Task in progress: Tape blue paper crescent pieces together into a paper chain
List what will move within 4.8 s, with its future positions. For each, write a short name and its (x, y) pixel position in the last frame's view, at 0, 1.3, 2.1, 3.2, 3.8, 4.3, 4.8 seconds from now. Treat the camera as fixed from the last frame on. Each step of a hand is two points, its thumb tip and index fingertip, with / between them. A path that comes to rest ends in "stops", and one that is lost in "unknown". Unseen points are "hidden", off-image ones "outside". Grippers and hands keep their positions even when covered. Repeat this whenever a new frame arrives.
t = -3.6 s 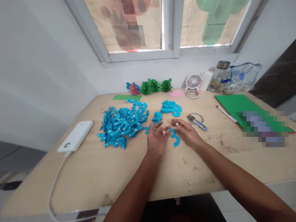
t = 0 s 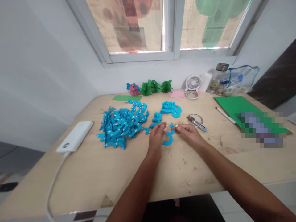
left hand: (164, 124)/(166, 124) (172, 132)/(173, 135) (172, 132)/(171, 135) (171, 131)/(174, 135) (170, 130)/(172, 135) stops
right hand: (176, 128)/(172, 130) (176, 129)/(176, 132) (175, 131)/(176, 132) (178, 129)/(177, 133) (176, 130)/(174, 131) (176, 130)/(173, 131) (176, 131)/(171, 132)

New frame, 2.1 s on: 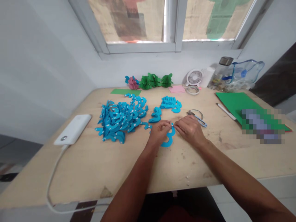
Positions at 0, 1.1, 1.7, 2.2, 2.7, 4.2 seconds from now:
blue paper double-crescent piece: (170, 136) (173, 134) (171, 135) (170, 136) (167, 136) (174, 130)

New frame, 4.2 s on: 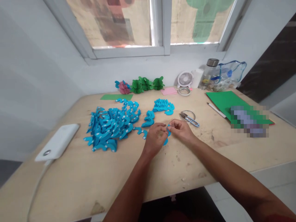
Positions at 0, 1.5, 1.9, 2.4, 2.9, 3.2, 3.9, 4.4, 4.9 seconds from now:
blue paper double-crescent piece: (167, 133) (166, 133) (165, 131) (163, 131) (166, 127) stops
left hand: (166, 132)/(168, 134) (166, 131)/(166, 132) (164, 129)/(164, 131) (163, 127)/(164, 127) (164, 128)/(164, 130) (163, 127)/(164, 128) (165, 129)/(165, 130) stops
right hand: (167, 128)/(170, 130) (190, 118)/(189, 119) (181, 117)/(181, 118) (168, 131)/(165, 133) (170, 127)/(167, 129) stops

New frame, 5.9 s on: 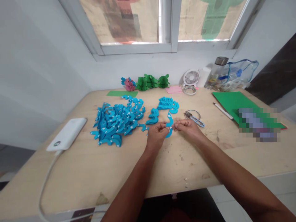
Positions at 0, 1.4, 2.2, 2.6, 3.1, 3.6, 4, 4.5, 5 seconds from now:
blue paper double-crescent piece: (170, 125) (169, 122) (169, 122) (170, 122) (167, 119) (172, 121) stops
right hand: (174, 125)/(173, 129) (177, 121)/(176, 124) (175, 124)/(176, 127) (175, 126)/(176, 128) (175, 124)/(177, 126) (174, 125)/(176, 127) (176, 124)/(176, 126) (174, 127)/(175, 129) (174, 127)/(175, 128)

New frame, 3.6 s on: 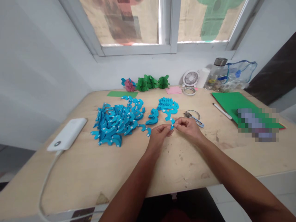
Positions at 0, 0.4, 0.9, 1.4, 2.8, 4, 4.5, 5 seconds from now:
blue paper double-crescent piece: (172, 121) (173, 122) (173, 121) (173, 121) (173, 121) (173, 121) (176, 120) (167, 125)
left hand: (172, 127)/(172, 129) (173, 129)/(172, 130) (173, 129)/(174, 130) (174, 128)/(174, 129) (173, 128)/(174, 131) (172, 129)/(173, 132) (171, 127)/(171, 126) (170, 124)/(167, 119)

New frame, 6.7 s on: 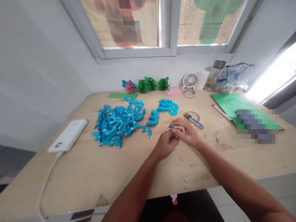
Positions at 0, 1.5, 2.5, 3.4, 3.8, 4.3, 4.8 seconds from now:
blue paper double-crescent piece: (173, 129) (172, 132) (170, 132) (174, 135) (173, 134) (163, 129) (163, 129)
left hand: (180, 138)/(184, 136) (175, 128)/(179, 129) (171, 126)/(178, 130) (178, 133)/(176, 137) (178, 135)/(175, 137) (169, 127)/(167, 128) (168, 127)/(167, 128)
right hand: (172, 130)/(170, 129) (176, 124)/(171, 126) (175, 125)/(167, 125) (175, 124)/(174, 128) (177, 123)/(173, 127) (175, 123)/(173, 125) (174, 126)/(173, 129)

